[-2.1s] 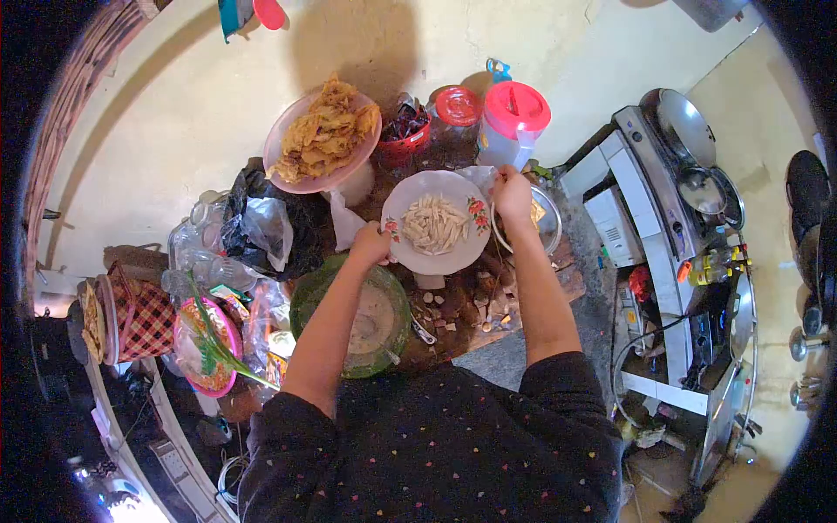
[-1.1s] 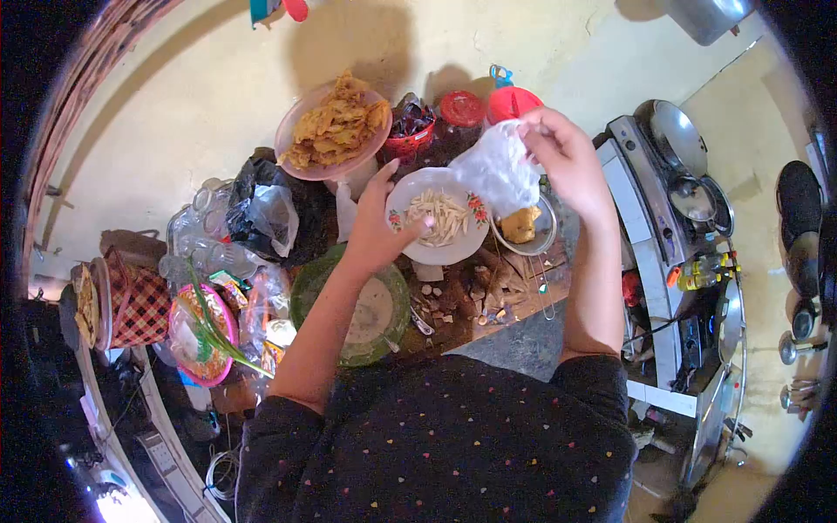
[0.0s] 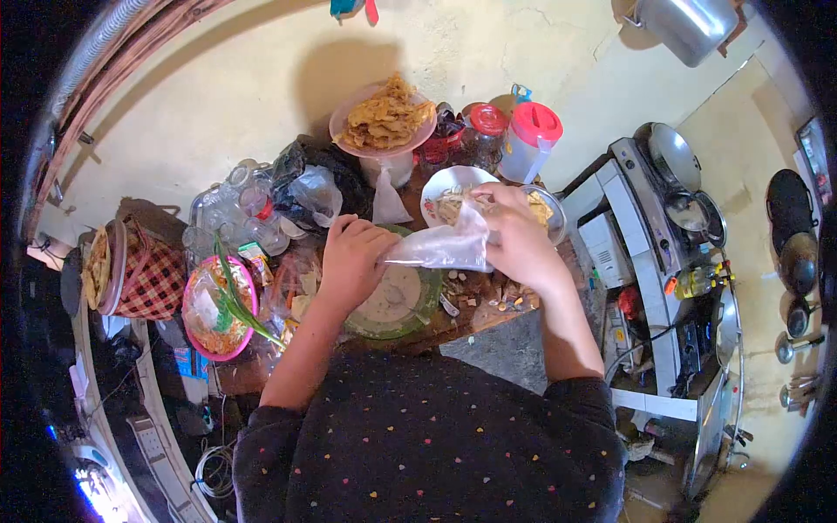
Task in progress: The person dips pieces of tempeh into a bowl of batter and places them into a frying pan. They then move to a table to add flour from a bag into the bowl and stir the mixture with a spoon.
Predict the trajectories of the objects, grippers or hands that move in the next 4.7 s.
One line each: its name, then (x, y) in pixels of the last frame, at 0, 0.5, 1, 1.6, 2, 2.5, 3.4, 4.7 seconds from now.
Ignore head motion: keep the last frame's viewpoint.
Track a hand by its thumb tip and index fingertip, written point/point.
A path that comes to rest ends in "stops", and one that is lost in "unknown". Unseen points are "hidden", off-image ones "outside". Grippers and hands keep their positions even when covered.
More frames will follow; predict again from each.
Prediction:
small clear plastic bag: (442, 246) (445, 265) (423, 180) (404, 181) stops
long metal spoon: hidden hidden (527, 208) (484, 257) (439, 258) (331, 187) hidden hidden
left hand: (387, 257)/(396, 241) (392, 272)/(401, 253) (386, 204)/(383, 184) (415, 211)/(410, 205) (386, 247)/(384, 227) (312, 224)/(306, 211) (327, 232)/(327, 221) (328, 239)/(327, 227)
right hand: (480, 238)/(475, 222) (467, 264)/(468, 251) (572, 237)/(573, 233) (515, 290)/(509, 289) (460, 282)/(456, 285) (357, 200)/(360, 198) (335, 199)/(334, 196) (343, 196)/(350, 198)

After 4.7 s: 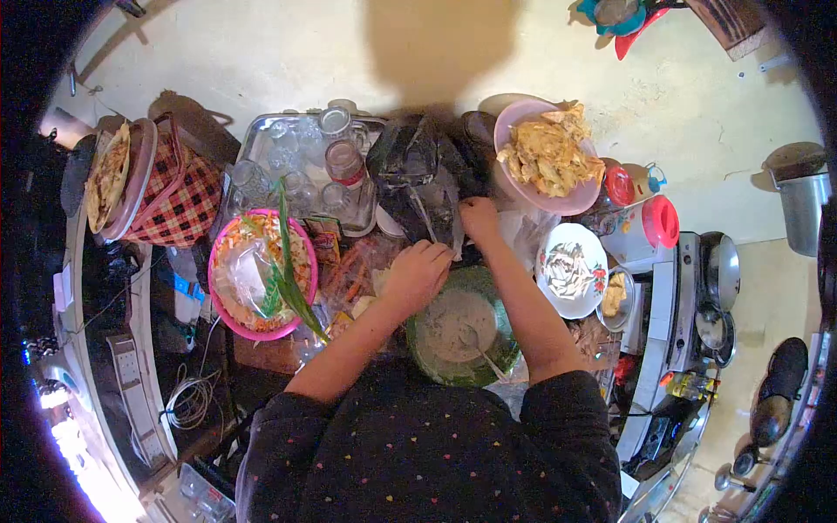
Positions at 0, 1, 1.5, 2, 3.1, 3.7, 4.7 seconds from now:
long metal spoon: hidden (464, 200) (485, 227) (494, 330) hidden hidden hidden
left hand: (445, 269)/(449, 255) (417, 293)/(424, 271) (402, 304)/(407, 282) (414, 317)/(417, 297) (441, 273)/(440, 246) (460, 265)/(460, 253) (458, 267)/(460, 253)
right hand: (459, 205)/(463, 208) (483, 204)/(477, 205) (524, 245)/(514, 244) (516, 351)/(516, 344) (459, 212)/(459, 207) (460, 202)/(461, 198) (459, 207)/(462, 207)

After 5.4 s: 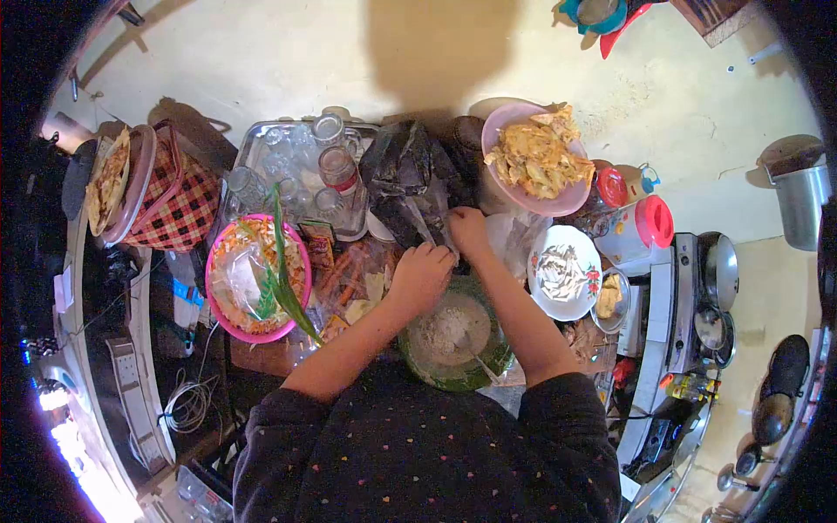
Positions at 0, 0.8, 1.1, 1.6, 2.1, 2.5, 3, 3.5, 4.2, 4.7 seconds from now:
long metal spoon: hidden (452, 209) (455, 203) (502, 288) (483, 338) (504, 293) hidden hidden (453, 204) (491, 282)
left hand: (446, 274)/(448, 259) (429, 299)/(433, 270) (412, 315)/(414, 290) (385, 330)/(377, 311) (409, 337)/(406, 316) (401, 335)/(396, 315) (395, 327)/(393, 309) (392, 322)/(390, 302) (390, 326)/(388, 306) (391, 334)/(387, 313)
right hand: (450, 213)/(449, 213) (468, 212)/(463, 212) (481, 214)/(475, 213) (536, 306)/(528, 304) (498, 365)/(498, 354) (526, 329)/(527, 320) (450, 214)/(451, 213) (448, 209)/(450, 208) (477, 211)/(471, 213) (523, 305)/(515, 304)

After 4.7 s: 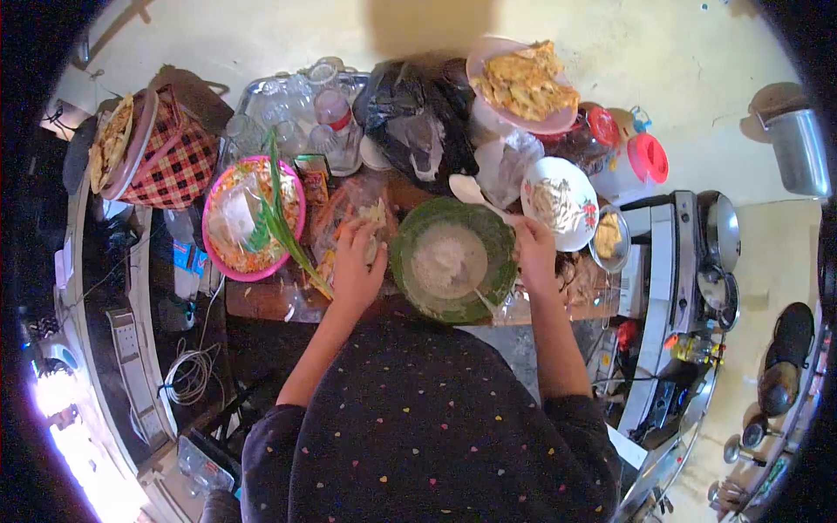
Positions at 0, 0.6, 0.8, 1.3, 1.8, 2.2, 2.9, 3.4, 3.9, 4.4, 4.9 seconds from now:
long metal spoon: (483, 200) (494, 253) (490, 189) hidden hidden hidden (440, 134) (490, 205) (483, 259) (500, 164) (518, 176)
clear flour bag inside black plastic bag: (420, 141) (420, 141) (420, 141) (411, 121) (412, 120) (414, 121) (419, 136) stops
left hand: (381, 247)/(377, 225) (398, 255)/(396, 229) (414, 230)/(412, 200) (427, 187)/(428, 170) (428, 184)/(434, 169) (430, 185)/(436, 174) (419, 196)/(420, 167) (363, 237)/(352, 214) (384, 247)/(375, 225) (375, 262)/(365, 240) (379, 271)/(373, 248)
right hand: (517, 221)/(509, 223) (514, 285)/(513, 274) (516, 227)/(517, 217) (441, 138)/(442, 138) (438, 141)/(443, 144) (437, 142)/(437, 144) (467, 141)/(462, 142) (520, 229)/(517, 228) (503, 289)/(502, 279) (519, 191)/(520, 188) (521, 187)/(528, 182)

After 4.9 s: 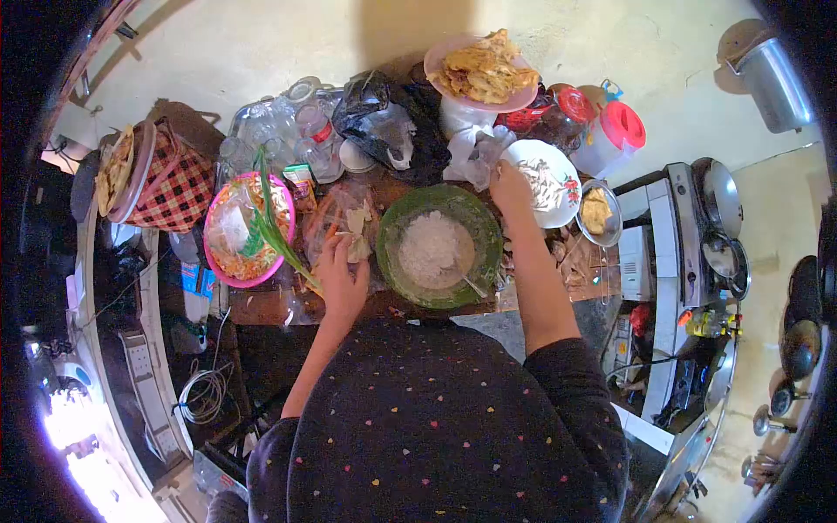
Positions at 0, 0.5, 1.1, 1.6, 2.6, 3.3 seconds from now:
batter-coated metal stirring utensil: (467, 280) (458, 273) (458, 244) (454, 262) (457, 246) (460, 254)
green and white seasoning sachet: (298, 178) (298, 178) (298, 178) (298, 178) (298, 178) (307, 151)
left hand: (360, 259)/(352, 237) (382, 256)/(376, 234) (381, 260)/(373, 238) (378, 261)/(370, 237) (323, 269)/(315, 259) (292, 153)/(292, 141)
right hand: (494, 169)/(501, 164) (467, 273)/(474, 270) (478, 254)/(475, 251) (468, 271)/(462, 266) (469, 257)/(469, 250) (487, 261)/(494, 244)

